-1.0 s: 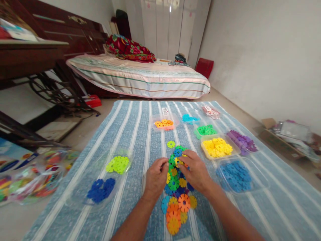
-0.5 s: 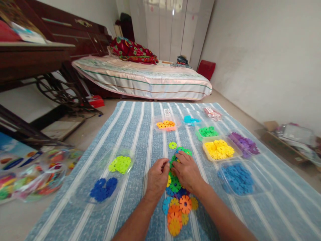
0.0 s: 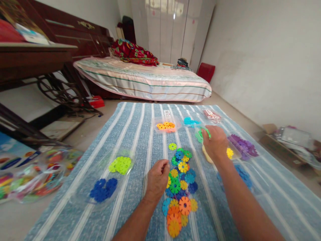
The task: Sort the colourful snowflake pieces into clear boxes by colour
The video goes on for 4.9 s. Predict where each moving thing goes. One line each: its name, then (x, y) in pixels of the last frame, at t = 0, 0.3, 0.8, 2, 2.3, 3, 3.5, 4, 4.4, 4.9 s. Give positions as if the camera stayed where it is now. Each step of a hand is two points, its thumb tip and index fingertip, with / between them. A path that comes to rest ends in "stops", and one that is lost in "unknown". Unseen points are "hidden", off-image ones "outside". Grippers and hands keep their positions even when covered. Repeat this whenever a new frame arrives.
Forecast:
green snowflake piece: hidden hidden (180, 152) (180, 152) (179, 153) (200, 132) hidden hidden hidden hidden
left hand: (168, 165)/(170, 164) (168, 165)/(170, 163) (168, 165)/(170, 162) (160, 165)/(163, 161) (160, 166)/(162, 161) (160, 165)/(162, 161) (160, 165)/(162, 161) (161, 166)/(162, 161) (167, 166)/(169, 161) (167, 163)/(167, 162)
right hand: (200, 133)/(200, 133) (182, 156)/(183, 151) (184, 169)/(181, 168) (188, 142)/(190, 142) (179, 154)/(181, 155) (197, 134)/(197, 135) (181, 160)/(179, 159) (184, 160)/(183, 161) (187, 158)/(183, 161) (186, 159)/(182, 157)

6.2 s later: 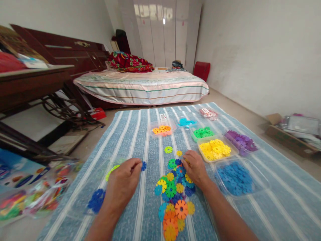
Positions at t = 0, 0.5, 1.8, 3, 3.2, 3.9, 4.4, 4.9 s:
dark blue snowflake piece: (143, 166) (113, 178) stops
dark blue snowflake piece: hidden hidden hidden (152, 161) (121, 166) hidden hidden hidden
green snowflake piece: (172, 164) (172, 164) (172, 164) (172, 164) (172, 164) (170, 164) (193, 132) hidden
left hand: (141, 165)/(142, 166) (146, 170)/(148, 170) (159, 175)/(160, 174) (150, 162)/(149, 165) (120, 165)/(118, 167) (158, 170)/(159, 174) (157, 173)/(159, 174) (161, 188)/(161, 185)
right hand: (182, 161)/(180, 159) (179, 162)/(177, 165) (186, 163)/(184, 162) (186, 162)/(185, 162) (186, 162)/(185, 162) (170, 167)/(171, 168) (191, 136)/(190, 138) (177, 174)/(176, 170)

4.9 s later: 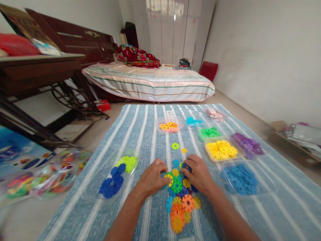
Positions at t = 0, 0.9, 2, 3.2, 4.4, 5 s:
yellow snowflake piece: (169, 179) (165, 177) (166, 173) (166, 173) (169, 170) hidden
left hand: (168, 180)/(167, 178) (166, 180)/(169, 178) (167, 174)/(167, 171) (166, 173)/(167, 170) (167, 172)/(169, 162) (171, 176)/(170, 173)
right hand: (183, 169)/(183, 165) (175, 179)/(172, 180) (184, 177)/(181, 175) (193, 148)/(191, 147) (174, 169)/(171, 171) (207, 156)/(204, 154)

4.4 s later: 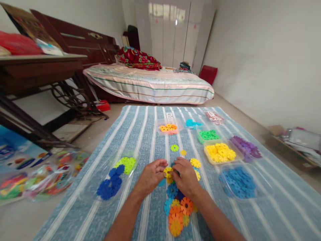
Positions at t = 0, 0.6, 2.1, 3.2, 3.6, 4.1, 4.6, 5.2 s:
small yellow snowflake piece: (183, 153) (183, 153) (183, 153) (182, 153) (193, 146) hidden hidden hidden
yellow snowflake piece: (197, 175) (197, 175) (197, 175) (197, 175) (197, 175) (194, 174) (202, 156) hidden
left hand: (166, 174)/(167, 164) (169, 178)/(169, 175) (174, 176)/(171, 181) (170, 178)/(168, 176) (169, 178)/(168, 177) stops
right hand: (172, 171)/(170, 173) (205, 159)/(203, 157) (181, 173)/(179, 174) (183, 153)/(185, 154) (196, 146)/(196, 151) (193, 175)/(194, 174) (207, 157)/(206, 161) (195, 163)/(196, 163)

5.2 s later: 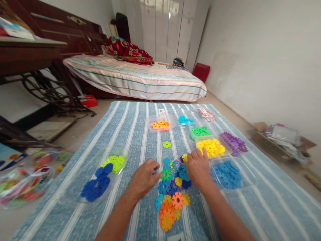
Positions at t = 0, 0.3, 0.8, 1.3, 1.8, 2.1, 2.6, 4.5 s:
yellow snowflake piece: (185, 158) (185, 158) (185, 158) (182, 158) (199, 144) hidden hidden hidden
left hand: (160, 174)/(159, 173) (159, 175)/(159, 173) (160, 175)/(159, 173) (159, 174)/(160, 173) (159, 174)/(159, 174) (160, 175)/(160, 173) (160, 173)/(160, 173) (102, 177)/(108, 176)
right hand: (187, 160)/(188, 159) (189, 161)/(187, 164) (206, 144)/(204, 145) (185, 161)/(184, 163) (201, 146)/(200, 150) (189, 157)/(188, 158) (184, 159)/(183, 164) (181, 162)/(182, 163)

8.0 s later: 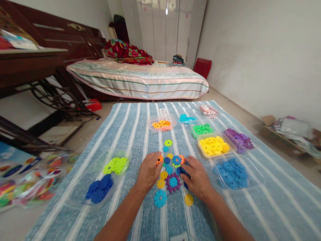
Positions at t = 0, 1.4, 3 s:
bunch of mixed snowflake pieces: (160, 167) hidden (154, 172)
left hand: (161, 161)/(162, 153) (166, 165)/(166, 166) unknown
right hand: (183, 174)/(179, 166) (186, 165)/(184, 168) (191, 178)/(188, 176)

